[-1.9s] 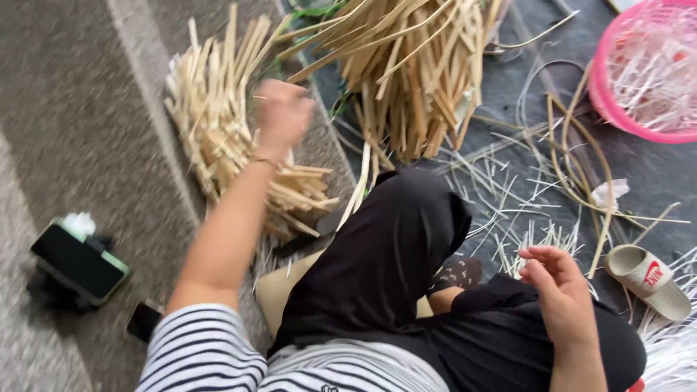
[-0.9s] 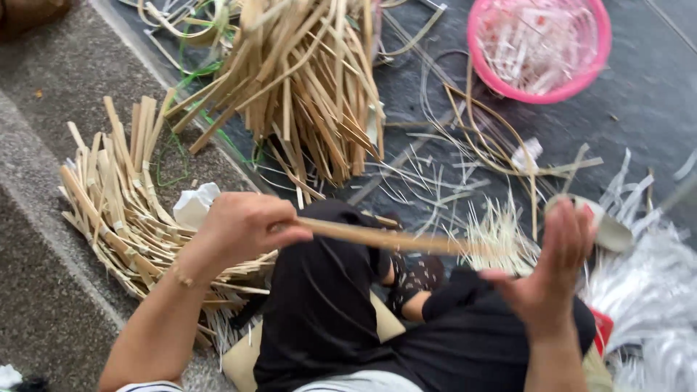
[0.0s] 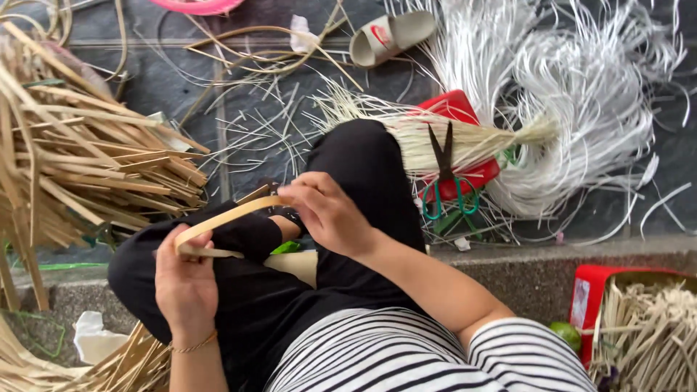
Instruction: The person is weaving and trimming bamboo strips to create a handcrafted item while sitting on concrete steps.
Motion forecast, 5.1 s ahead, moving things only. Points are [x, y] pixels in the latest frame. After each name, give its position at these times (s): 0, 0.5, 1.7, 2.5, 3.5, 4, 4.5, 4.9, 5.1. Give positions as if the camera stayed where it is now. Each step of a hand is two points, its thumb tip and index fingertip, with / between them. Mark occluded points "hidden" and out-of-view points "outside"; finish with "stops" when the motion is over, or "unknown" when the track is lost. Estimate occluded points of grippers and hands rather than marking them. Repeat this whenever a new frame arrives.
flat curved bamboo strip: [231, 215] [236, 233] [236, 233] [254, 228] [221, 235] stops
thin pale binding strand: hidden hidden hidden [250, 221] [297, 180] [271, 245] [264, 241] [251, 237] [252, 222]
left hand: [160, 250]/[189, 234] [159, 255]/[187, 248] [142, 272]/[167, 254] [207, 253]/[230, 265] [65, 252]/[18, 251] [254, 320]/[267, 325] [221, 344]/[234, 349] [174, 365]/[182, 371] outside
right hand: [300, 201]/[292, 184] [422, 156]/[422, 153] [402, 150]/[404, 150] [269, 209]/[269, 199] [313, 210]/[306, 208] [291, 186]/[284, 183] [299, 158]/[285, 161] [317, 134]/[304, 136] [331, 113]/[320, 113]

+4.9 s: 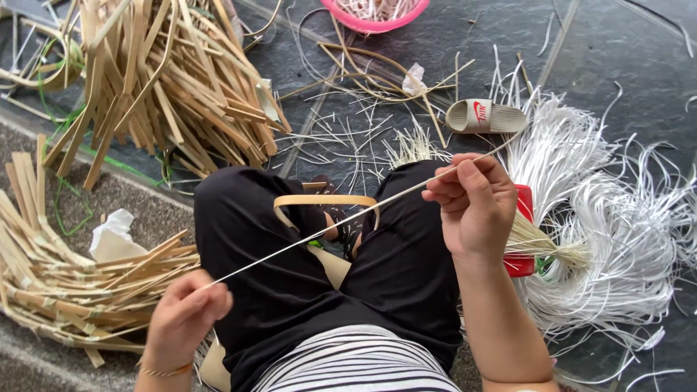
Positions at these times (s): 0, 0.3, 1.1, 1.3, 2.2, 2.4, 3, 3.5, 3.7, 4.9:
flat curved bamboo strip: [326, 199] [326, 199] [326, 199] [326, 199] [338, 210] [337, 214] [340, 219] [354, 234] [349, 233] [359, 242]
thin pale binding strand: [354, 217] [357, 205] [335, 195] [357, 152] [401, 203] [405, 237] [365, 193] [336, 185] [336, 248] [368, 219]
left hand: [207, 291]/[210, 301] [137, 292]/[144, 308] [40, 286]/[49, 298] unknown
right hand: [468, 166]/[458, 162] [490, 157]/[482, 152] [535, 149]/[529, 142] [488, 145]/[488, 143] [364, 235]/[365, 227] [342, 242]/[342, 243] [340, 231]/[342, 225] [352, 214]/[359, 215] [355, 237]/[352, 233] [342, 205]/[349, 215]

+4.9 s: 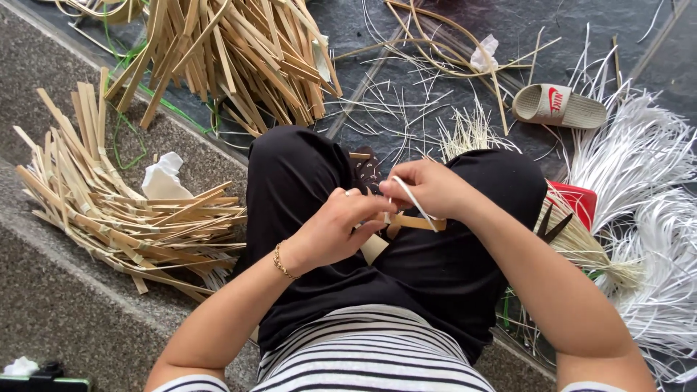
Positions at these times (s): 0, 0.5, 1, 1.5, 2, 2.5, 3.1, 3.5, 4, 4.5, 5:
thin pale binding strand: [412, 198] [408, 195] [466, 250] [512, 77] [405, 268] [464, 117] [398, 276] [394, 205] [443, 120] [427, 255] [406, 179]
right hand: [388, 180]/[392, 191] [438, 176]/[439, 171] [398, 187]/[398, 193] [506, 98]/[499, 109] [395, 237]/[391, 231] [490, 75]/[483, 87] [393, 250]/[391, 246] [399, 197]/[398, 197] [444, 165]/[449, 169] [400, 192]/[402, 191] [434, 177]/[437, 176]

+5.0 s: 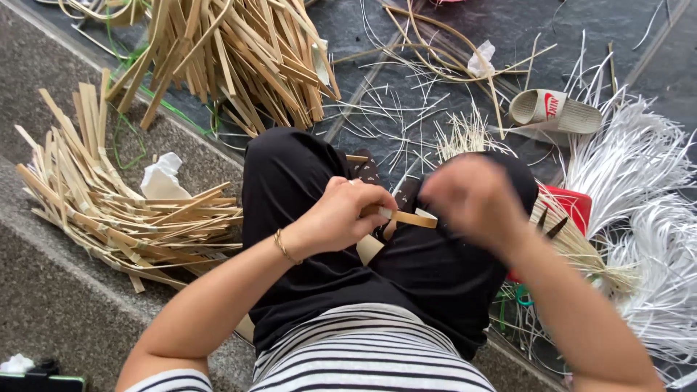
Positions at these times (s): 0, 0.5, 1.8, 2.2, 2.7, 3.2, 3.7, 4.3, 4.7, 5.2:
flat curved bamboo strip: [403, 218] [386, 212] [403, 211] [401, 218] [407, 205] [397, 210] [397, 207] [392, 205] stops
thin pale binding strand: [405, 181] [378, 250] [485, 254] [412, 185] [493, 263] [650, 69] [554, 288] [488, 290] [519, 189] [516, 190]
left hand: [384, 218]/[391, 210] [377, 221]/[376, 205] [384, 222]/[385, 208] [381, 218]/[389, 210] [391, 218]/[386, 201] [387, 216]/[383, 207] [388, 215]/[384, 192] stops
right hand: [433, 179]/[436, 177] [380, 202]/[377, 194] [421, 182]/[416, 190] [433, 176]/[444, 182] [449, 179]/[448, 174] outside [542, 118]/[543, 90] [391, 185]/[394, 180] stops

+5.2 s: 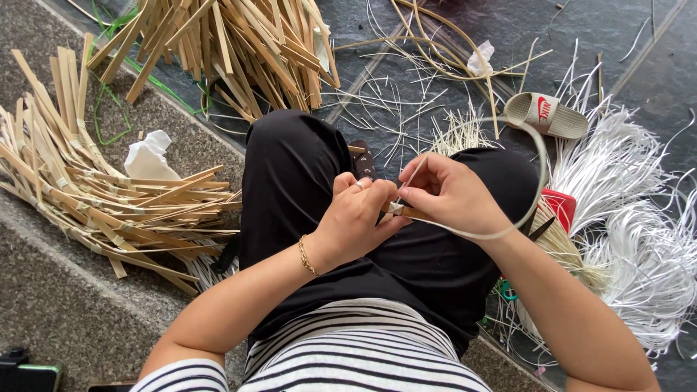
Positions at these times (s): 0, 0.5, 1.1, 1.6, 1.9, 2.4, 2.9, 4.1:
flat curved bamboo strip: [404, 211] [406, 212] [410, 214] [420, 211] [419, 213] [423, 215] [416, 217] [409, 222]
thin pale binding strand: [534, 205] [534, 162] [437, 225] [416, 144] [437, 127] [437, 149] [436, 139] [416, 210]
green-handled scissors: [528, 240] [528, 240] [528, 240] [528, 240] [509, 257] [552, 269] [466, 258] [544, 231]
left hand: [408, 222]/[394, 196] [407, 223]/[396, 196] [407, 224]/[399, 206] [407, 217]/[403, 205] [407, 215]/[403, 202] [411, 220]/[405, 210] [410, 222]/[403, 212] [399, 229]/[394, 217]
right hand: [402, 191]/[403, 183] [399, 191]/[399, 180] [421, 174]/[422, 180] [528, 199]/[525, 195] [483, 266]/[526, 252] [538, 270]/[539, 266] [468, 291]/[463, 267] [449, 203]/[443, 193]

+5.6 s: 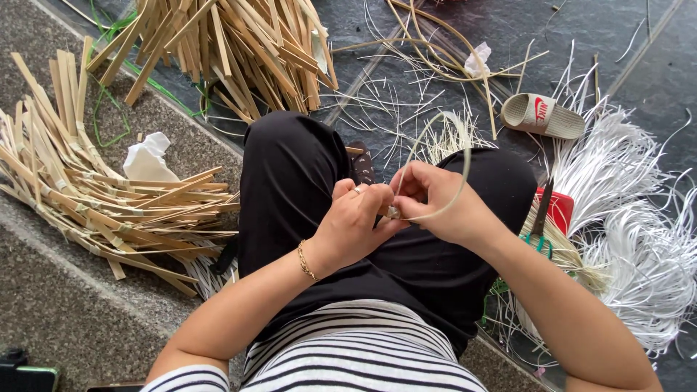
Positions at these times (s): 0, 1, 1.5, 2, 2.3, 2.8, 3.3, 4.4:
flat curved bamboo strip: [396, 212] [399, 217] [394, 214] [397, 217] [397, 218] [395, 217] [394, 218] [429, 228]
thin pale binding strand: [466, 152] [471, 161] [481, 245] [461, 133] [465, 150] [477, 164] [473, 257] [384, 79]
left hand: [406, 226]/[388, 202] [406, 227]/[391, 199] [405, 228]/[392, 198] [407, 228]/[391, 203] [409, 231]/[395, 204] [408, 227]/[395, 199] [408, 229]/[395, 203] [420, 217]/[413, 226]
right hand: [398, 199]/[396, 193] [396, 211]/[396, 201] [396, 212]/[395, 204] [397, 209]/[397, 201] [400, 214]/[398, 203] [399, 209]/[398, 199] [404, 215]/[397, 203] [449, 242]/[447, 234]

